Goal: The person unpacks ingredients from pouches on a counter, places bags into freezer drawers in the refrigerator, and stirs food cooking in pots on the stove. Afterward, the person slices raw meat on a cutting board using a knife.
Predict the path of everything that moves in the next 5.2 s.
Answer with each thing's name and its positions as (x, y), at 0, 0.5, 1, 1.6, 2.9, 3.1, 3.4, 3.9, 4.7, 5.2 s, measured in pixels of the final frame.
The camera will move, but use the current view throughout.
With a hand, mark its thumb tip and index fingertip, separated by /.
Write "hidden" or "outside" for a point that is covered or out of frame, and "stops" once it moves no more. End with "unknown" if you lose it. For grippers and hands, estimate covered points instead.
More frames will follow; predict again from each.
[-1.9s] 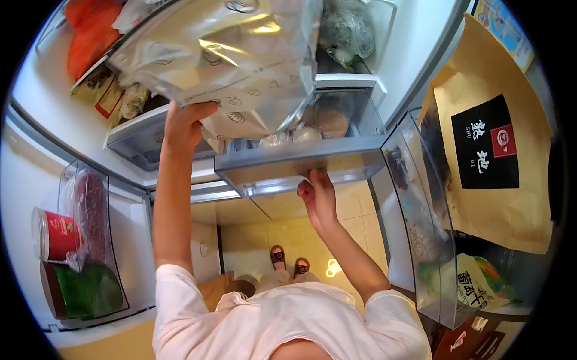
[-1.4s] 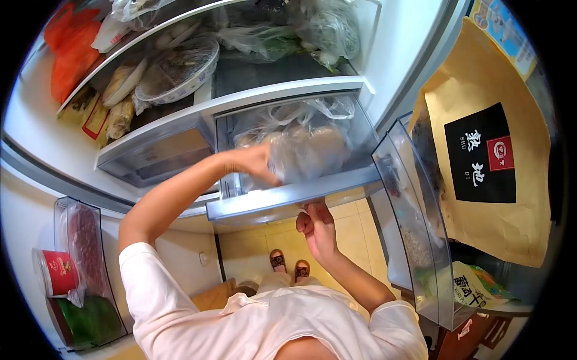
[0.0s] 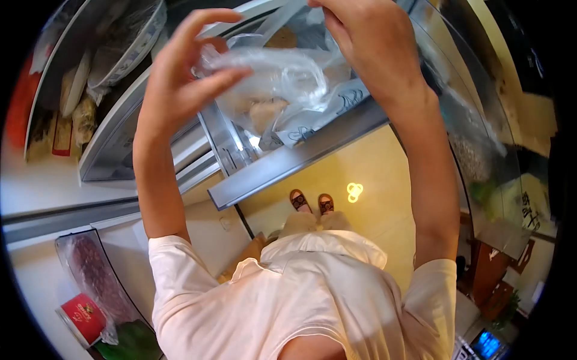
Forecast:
clear plastic bag of buns: (279, 90) (252, 81) (271, 85) (273, 80) (272, 74) (266, 75) (277, 83) (272, 63) (278, 86) (288, 85)
left hand: (243, 76)/(240, 33) (175, 16)/outside outside/(277, 21) (232, 41)/(213, 38) (236, 48)/(236, 57) (210, 42)/(226, 53) (204, 103)/(218, 101) (164, 0)/(177, 46) (229, 67)/(225, 60) (250, 91)/(246, 90)
right hand: (333, 21)/(324, 5) outside outside (246, 17)/(237, 12) (227, 19)/(226, 20) outside/(243, 15) (294, 14)/(302, 27) outside (278, 36)/(276, 30) (298, 37)/(302, 30)

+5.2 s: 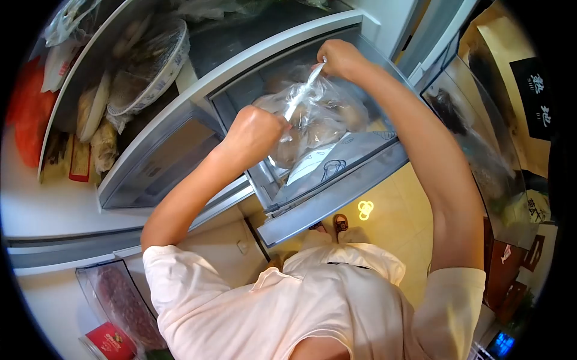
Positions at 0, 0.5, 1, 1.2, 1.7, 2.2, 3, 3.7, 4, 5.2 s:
clear plastic bag of buns: (313, 119) (305, 121) (311, 116) (314, 119) (301, 113) (303, 116) (310, 117) (313, 122) (312, 119) (247, 246)
clear crisper drawer: (336, 198) (336, 198) (336, 198) (336, 198) (336, 198) (336, 198) (336, 198) (336, 198) (336, 198) (292, 79)
left hand: (282, 128)/(278, 126) (282, 68)/(285, 56) (291, 60)/(296, 56) (305, 80)/(299, 72) (296, 51)/(301, 66) (292, 74)/(293, 77) (289, 80)/(288, 71) (277, 118)/(277, 117) (293, 111)/(301, 88) (182, 278)/(157, 265)
right hand: (322, 72)/(325, 64) (287, 85)/(292, 77) (318, 59)/(317, 48) (302, 63)/(300, 52) (314, 35)/(312, 29) (296, 69)/(289, 62) (300, 74)/(290, 73) (314, 74)/(313, 73) (324, 68)/(315, 47) (299, 114)/(288, 98)

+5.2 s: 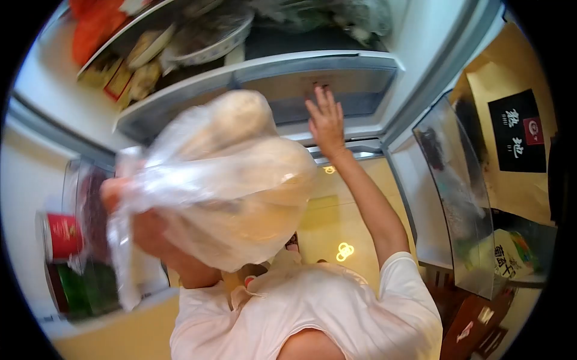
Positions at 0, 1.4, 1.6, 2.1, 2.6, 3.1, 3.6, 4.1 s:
clear plastic bag of buns: (230, 180) (176, 297) (182, 310) (245, 304) (241, 251) (248, 256) (260, 280) (278, 273)
tall fridge door with red and green tubs: (81, 229) (80, 213) (80, 208) (145, 156) (163, 152) stops
tall fridge door with brown pouch: (491, 184) (484, 169) (480, 187) (390, 177) (340, 156) stops
short white freezer door: (347, 193) (347, 193) (347, 193) (347, 193) (347, 193) (322, 196) (322, 197) (361, 237)
left hand: (168, 181)/(155, 163) (147, 295)/(139, 286) (160, 309)/(140, 290) (223, 294)/(202, 260) (233, 229)/(220, 196) (238, 246)/(236, 215) (248, 276)/(245, 267) (269, 279)/(265, 272)
right hand: (313, 120)/(308, 103) (487, 263)/(485, 251) (468, 296)/(471, 275) (345, 292)/(347, 280) (261, 208)/(254, 196) (268, 219)/(262, 208) (278, 230)/(279, 218) (374, 283)/(388, 268)

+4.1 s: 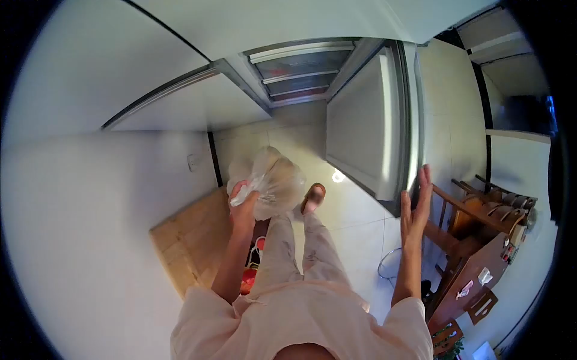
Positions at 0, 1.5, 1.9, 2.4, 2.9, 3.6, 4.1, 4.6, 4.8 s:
clear plastic bag of buns: (269, 183) (334, 166) (341, 169) (351, 154) (342, 145) (347, 165) stops
short white freezer door: (374, 130) (394, 115) stops
translucent freezer drawer with white handle: (300, 82) (300, 82) (300, 78) (302, 109) (303, 113) (306, 94) (311, 82) stops
left hand: (256, 192)/(250, 183) (299, 88)/(292, 82) (296, 85)/(290, 76) (298, 115)/(296, 112) (297, 119)/(290, 116) (299, 100)/(295, 100) (315, 95)/(310, 89) (283, 112)/(273, 112) (271, 103)/(255, 106)
right hand: (407, 189)/(425, 168) (345, 175)/(346, 173) (357, 179)/(358, 177) (370, 174)/(372, 173) (367, 162)/(368, 161) (364, 175)/(365, 173) stops

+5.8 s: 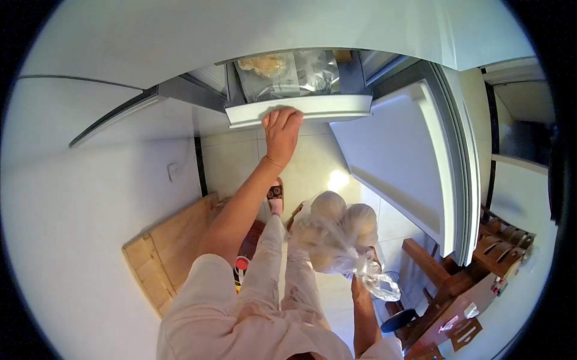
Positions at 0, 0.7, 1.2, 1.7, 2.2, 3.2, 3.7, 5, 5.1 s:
clear plastic bag of buns: (334, 234) (332, 239) (319, 240) (316, 250) (308, 253) (239, 236) (235, 234) (215, 234) (213, 234)
short white freezer door: (162, 110) (162, 110) (162, 110) (139, 136) (130, 174) (102, 225) stops
translucent freezer drawer with white handle: (298, 106) (279, 75) stops
translucent freezer drawer with white handle: hidden hidden hidden hidden (176, 86) (176, 86) (168, 87) (167, 118) (167, 122)
left hand: (301, 119)/(301, 113) (241, 113)/(240, 106) (242, 113)/(238, 110) (177, 115)/(156, 98) (165, 214)/(145, 211) (138, 212)/(125, 204) (146, 99)/(153, 110) (147, 125)/(154, 121) (146, 131)/(154, 127)
right hand: (356, 255)/(357, 254) (352, 261)/(353, 255) (344, 262)/(350, 253) (338, 264)/(344, 253) (333, 265)/(340, 253) (259, 240)/(272, 226) (259, 252)/(275, 238) (234, 257)/(261, 234) (230, 256)/(257, 233)

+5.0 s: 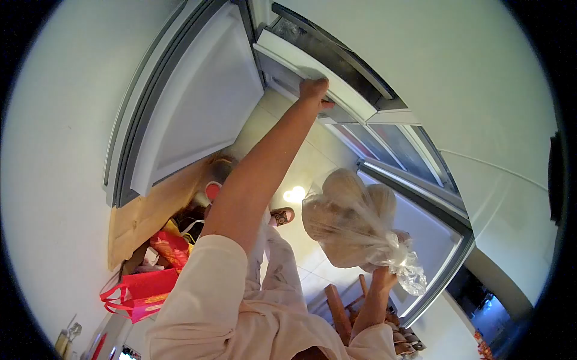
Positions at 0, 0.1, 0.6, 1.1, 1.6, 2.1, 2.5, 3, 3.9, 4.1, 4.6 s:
clear plastic bag of buns: (350, 219) (350, 218) (359, 195) (312, 91) (291, 74) (290, 78) (301, 77) (307, 80) hidden hidden hidden
short white freezer door: (424, 238) (424, 238) (424, 238) (424, 238) (424, 238) (424, 238) (424, 238) (424, 238) (424, 238) (403, 254) (402, 258)
short white freezer door: (189, 103) (189, 103) (189, 103) (189, 103) (189, 103) (189, 103) (189, 103) (189, 103) (189, 103) (189, 103) (216, 108)
translucent freezer drawer with white handle: (314, 76) (314, 80) (289, 107) (274, 115) (278, 120) (282, 117) (289, 113) (290, 110) (325, 66) stops
left hand: (329, 79)/(324, 77) (326, 84)/(322, 82) (305, 117)/(303, 113) (295, 124)/(294, 120) (291, 130)/(288, 123) (295, 122)/(296, 122) (299, 120)/(298, 118) (302, 118)/(301, 118) (335, 111)/(330, 82) (183, 194)/(161, 163) (132, 221)/(128, 201)
right hand: (399, 246)/(402, 239) (398, 245)/(401, 238) (420, 226)/(423, 218) (354, 104)/(370, 99) (289, 100)/(276, 84) (313, 104)/(305, 85) (317, 84)/(310, 73) (339, 81)/(349, 69) (435, 304)/(446, 300) (426, 303)/(434, 298) (394, 315)/(416, 308)

